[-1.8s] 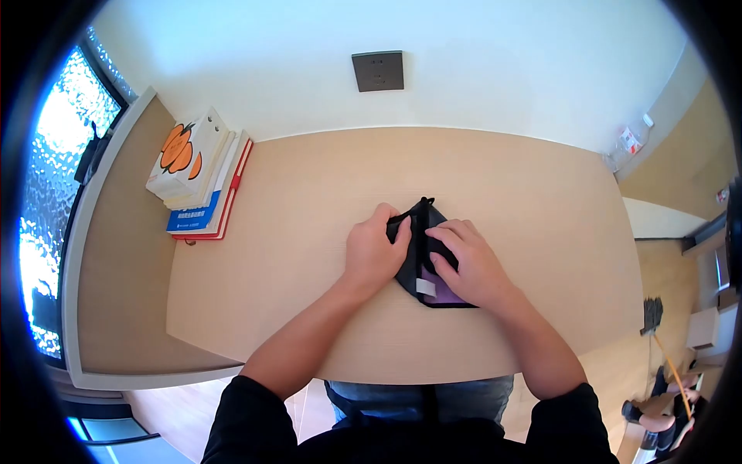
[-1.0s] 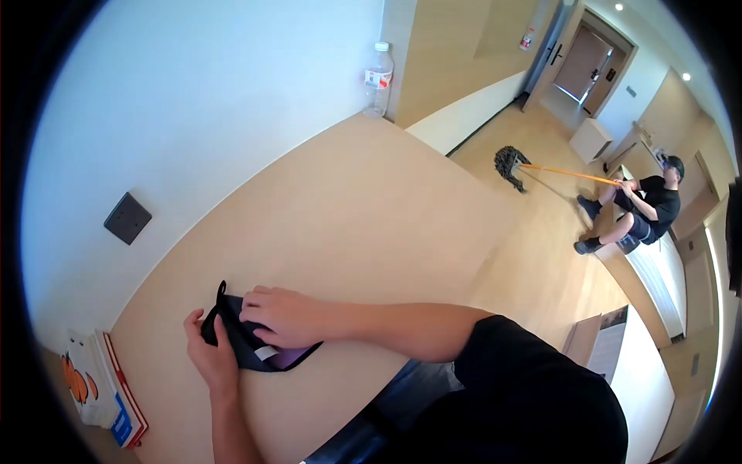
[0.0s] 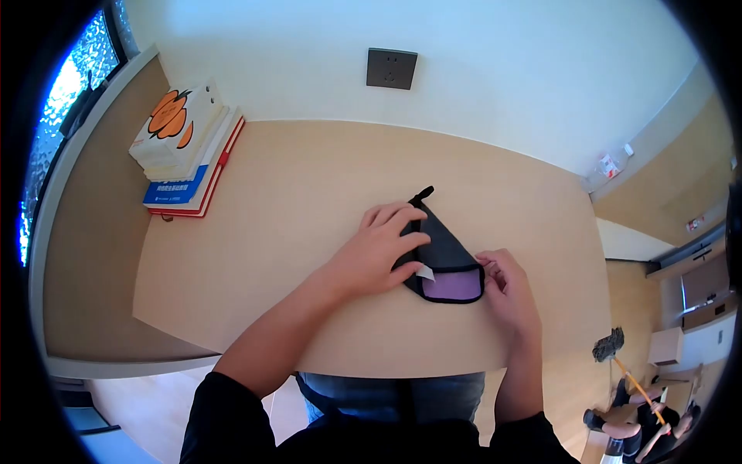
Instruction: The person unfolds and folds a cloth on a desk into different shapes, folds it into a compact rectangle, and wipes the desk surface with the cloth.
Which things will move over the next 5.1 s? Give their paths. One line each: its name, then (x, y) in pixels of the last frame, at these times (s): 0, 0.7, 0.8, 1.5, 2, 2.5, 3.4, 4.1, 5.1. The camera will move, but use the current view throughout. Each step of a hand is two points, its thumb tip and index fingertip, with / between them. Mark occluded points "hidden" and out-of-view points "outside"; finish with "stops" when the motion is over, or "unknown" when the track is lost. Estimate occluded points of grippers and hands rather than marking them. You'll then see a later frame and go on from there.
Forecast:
gray and purple cloth with black trim: (438, 253) (429, 253) (429, 252) (429, 254) (429, 254) (430, 255) (429, 253) (423, 246) (408, 235)
left hand: (417, 267)/(425, 244) (406, 295)/(406, 288) (407, 295)/(407, 288) (410, 286)/(408, 279) (409, 291)/(416, 277) (402, 295)/(397, 284) (402, 271)/(403, 264) (401, 261)/(403, 251) (410, 291)/(418, 277)
right hand: (490, 280)/(479, 260) (490, 284)/(478, 268) (490, 284)/(477, 268) (486, 283)/(479, 277) (485, 299)/(481, 284) (481, 297)/(482, 286) (476, 279)/(478, 272) (452, 239)/(449, 232) (433, 218)/(431, 212)

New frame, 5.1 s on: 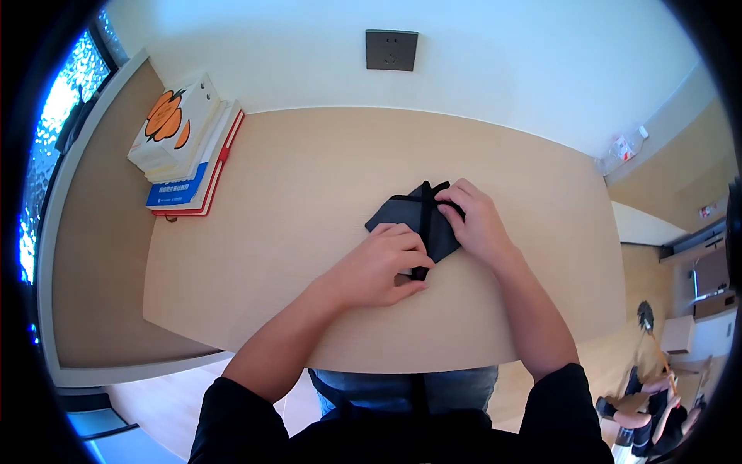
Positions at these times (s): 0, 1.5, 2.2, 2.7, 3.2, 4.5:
left hand: (420, 284)/(429, 269) (360, 218)/(357, 213) (391, 221)/(388, 209) (414, 276)/(402, 271) (418, 277)/(406, 276) (378, 216)/(381, 202)
right hand: (443, 205)/(441, 200) (414, 247)/(424, 233) (449, 235)/(448, 228) (433, 253)/(436, 245) (443, 237)/(448, 232) (444, 206)/(447, 192)

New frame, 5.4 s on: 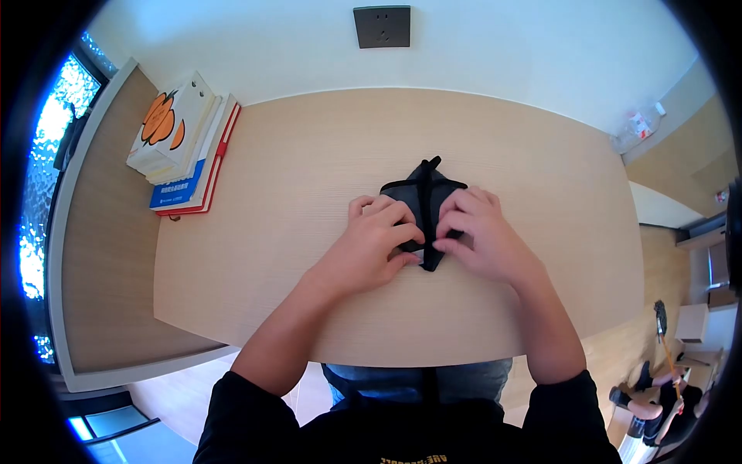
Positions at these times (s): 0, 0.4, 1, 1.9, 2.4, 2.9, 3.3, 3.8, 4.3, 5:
gray and purple cloth with black trim: (425, 213) (424, 211) (425, 211) (427, 211) (430, 220) (424, 222) (426, 221) (422, 219) (406, 214) (420, 219)
left hand: (409, 259)/(414, 248) (406, 261)/(408, 259) (416, 263)/(421, 258) (422, 277)/(427, 257) (409, 246)/(420, 212) (380, 209)/(357, 193) (396, 225)/(378, 200) (381, 210)/(374, 179) (374, 207)/(364, 191) (405, 222)/(401, 208)
right hand: (443, 244)/(445, 236) (440, 244)/(444, 240) (441, 248)/(444, 220) (454, 223)/(455, 204) (448, 212)/(449, 178) (446, 208)/(444, 182) (454, 201)/(454, 189) (454, 208)/(456, 194) (446, 211)/(445, 203) (445, 210)/(443, 200)

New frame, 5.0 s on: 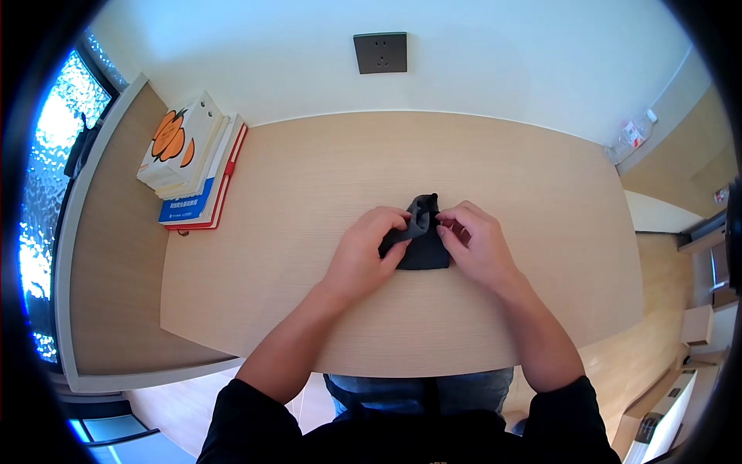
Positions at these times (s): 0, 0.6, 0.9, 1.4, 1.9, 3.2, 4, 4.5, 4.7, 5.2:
gray and purple cloth with black trim: (419, 237) (428, 238) (429, 241) (430, 242) (438, 239) (434, 246) (442, 241) (433, 242) (457, 236) (467, 133)
left hand: (404, 240)/(400, 227) (415, 262)/(421, 244) (408, 266)/(421, 247) (391, 267)/(410, 255) (425, 266)/(431, 252) (398, 247)/(394, 241) (427, 283)/(440, 256) (384, 219)/(387, 205) (363, 204)/(362, 192) (376, 211)/(367, 187)
right hand: (442, 228)/(440, 219) (447, 251)/(446, 243) (454, 258)/(452, 252) (464, 256)/(458, 256) (448, 218)/(455, 200) (546, 358)/(526, 322) (471, 245)/(479, 236) (473, 242)/(480, 244) (508, 198)/(513, 207) outside/(532, 9)

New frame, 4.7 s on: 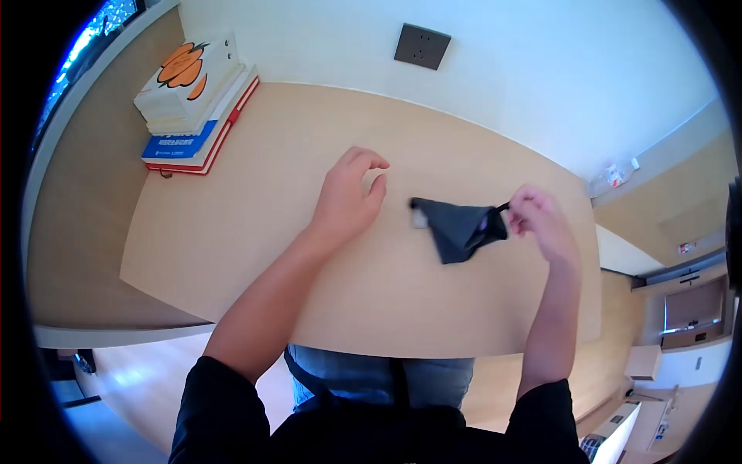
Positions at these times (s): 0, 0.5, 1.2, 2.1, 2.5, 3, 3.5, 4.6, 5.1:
gray and purple cloth with black trim: (460, 226) (532, 132) (487, 172) (399, 273) (407, 264) (418, 289) (415, 288) (418, 305) (419, 303)
left hand: (379, 178)/(382, 166) (396, 186)/(393, 162) (390, 161)/(378, 158) (389, 329)/(409, 314) (439, 365)/(461, 350) (373, 379)/(388, 379) (352, 315)/(353, 309) (357, 322)/(350, 309) (364, 182)/(356, 174)
right hand: (512, 200)/(515, 209) (608, 52)/(599, 68) (618, 116)/(607, 121) (477, 285)/(475, 267) (493, 282)/(489, 264) (476, 361)/(483, 353) (467, 299)/(472, 291) (484, 301)/(470, 279) (377, 317)/(369, 276)

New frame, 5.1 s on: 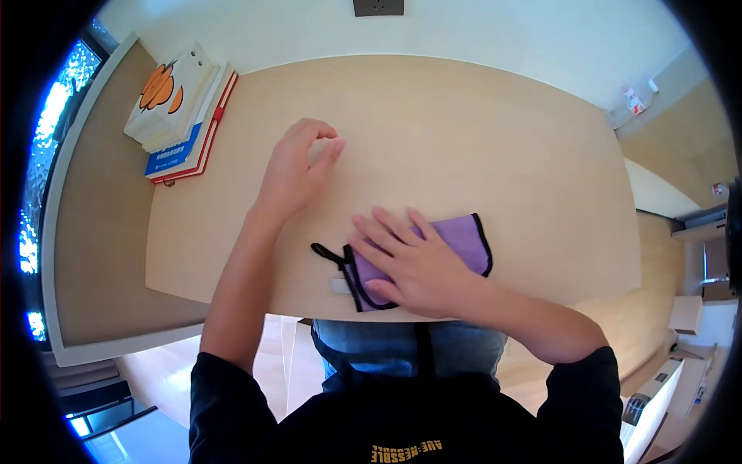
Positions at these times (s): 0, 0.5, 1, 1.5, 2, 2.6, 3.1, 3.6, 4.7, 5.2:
gray and purple cloth with black trim: (420, 260) (487, 139) (371, 202) (456, 163) (428, 161) (565, 127) (454, 130) (440, 239) (605, 240) (336, 256)
left hand: (337, 142)/(329, 136) (299, 119)/(287, 142) (300, 136)/(292, 154) (312, 145)/(304, 160) (314, 145)/(307, 160) (301, 132)/(300, 149) (265, 134)/(265, 144) (250, 142)/(249, 139) (267, 147)/(265, 139) (251, 151)/(251, 136)
right hand: (376, 280)/(359, 237) (447, 119)/(466, 93) (422, 164)/(443, 135) (493, 142)/(504, 126) (433, 150)/(439, 131) (552, 119)/(562, 115) (441, 142)/(436, 134) (442, 263)/(432, 234) (588, 248)/(596, 225) (323, 302)/(304, 266)

